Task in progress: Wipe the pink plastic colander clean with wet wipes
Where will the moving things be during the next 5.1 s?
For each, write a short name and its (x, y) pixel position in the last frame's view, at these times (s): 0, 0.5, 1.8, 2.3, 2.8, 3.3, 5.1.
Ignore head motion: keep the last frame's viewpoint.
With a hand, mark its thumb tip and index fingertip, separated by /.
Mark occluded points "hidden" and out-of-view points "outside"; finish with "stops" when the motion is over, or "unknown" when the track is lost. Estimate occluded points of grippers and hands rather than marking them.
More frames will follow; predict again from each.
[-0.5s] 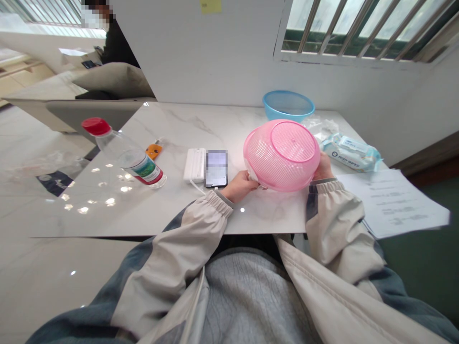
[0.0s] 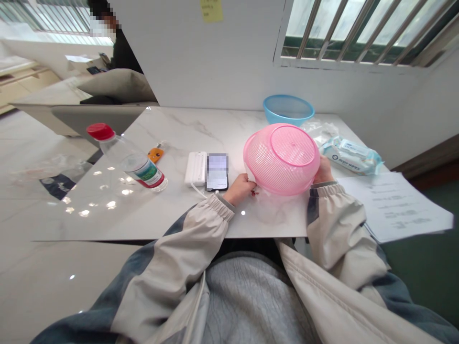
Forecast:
white wet wipe: (251, 178) (248, 172) (242, 164) (244, 161) (247, 177) stops
left hand: (257, 188)/(258, 189) (258, 184)/(260, 177) (263, 171)/(260, 156) (264, 172)/(261, 157) (264, 182)/(267, 171) (252, 171)/(261, 170) (255, 166)/(255, 167)

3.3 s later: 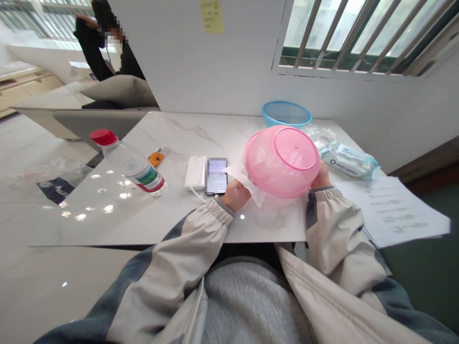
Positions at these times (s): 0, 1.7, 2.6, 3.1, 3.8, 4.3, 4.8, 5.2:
pink plastic colander: (283, 161) (283, 159) (281, 162) (277, 164) (278, 163) (269, 149) (257, 144) (246, 142)
white wet wipe: (247, 183) (248, 180) (246, 176) (245, 177) (252, 177) (246, 176) (247, 175) (242, 168)
left hand: (251, 175)/(260, 175) (254, 171)/(254, 171) (254, 175)/(251, 170) (248, 165)/(254, 165) (261, 180)/(266, 178) (253, 175)/(256, 167) (255, 171)/(257, 171) (248, 162)/(246, 156)
right hand: (307, 156)/(309, 154) (311, 151)/(310, 152) (309, 154)/(309, 150) (303, 154)/(305, 149) (303, 157)/(306, 155) (298, 150)/(293, 153) (266, 194)/(259, 188) (263, 178)/(258, 178)

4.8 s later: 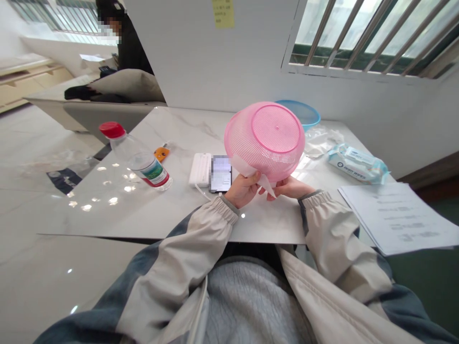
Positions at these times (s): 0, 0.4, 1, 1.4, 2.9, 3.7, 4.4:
pink plastic colander: (265, 143) (253, 141) (253, 137) (252, 137) (257, 145) (263, 145) (283, 153)
white wet wipe: (252, 174) (248, 167) (249, 167) (250, 171) (266, 169) (275, 166) (312, 180)
left hand: (262, 171)/(263, 171) (254, 161)/(253, 155) (260, 167)/(258, 156) (263, 170)/(262, 159) (260, 168)/(255, 163) (259, 165)/(259, 165) (275, 184)/(276, 178)
right hand: (271, 194)/(264, 187) (268, 178)/(263, 177) (279, 168)/(281, 168) (283, 166)/(285, 168) (287, 160)/(283, 165) (289, 157)/(282, 152) (307, 156)/(308, 150)

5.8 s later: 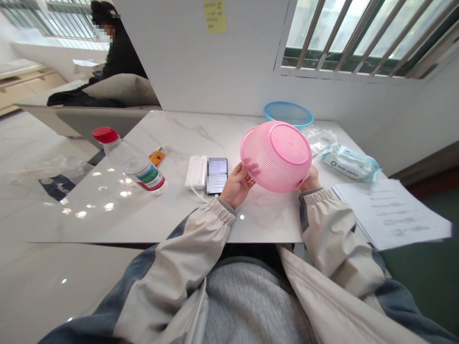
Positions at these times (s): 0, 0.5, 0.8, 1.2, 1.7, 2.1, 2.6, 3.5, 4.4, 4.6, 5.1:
pink plastic colander: (276, 157) (279, 155) (278, 155) (279, 154) (279, 154) (279, 154) (278, 152) (280, 151) (283, 147) stops
left hand: (249, 163)/(251, 163) (264, 177)/(263, 173) (269, 180)/(266, 180) (255, 172)/(255, 173) (257, 175)/(257, 175) (257, 176)/(257, 175) (261, 178)/(260, 174) (263, 180)/(262, 175) stops

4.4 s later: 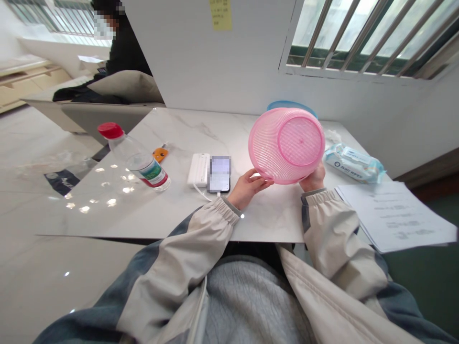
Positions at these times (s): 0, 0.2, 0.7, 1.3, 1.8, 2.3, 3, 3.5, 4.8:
left hand: (268, 179)/(266, 173) (269, 180)/(265, 173) (268, 177)/(266, 173) (275, 181)/(276, 174) (279, 184)/(279, 178) (279, 186)/(279, 180) (275, 183)/(271, 175) (254, 161)/(255, 167) (250, 161)/(251, 167)

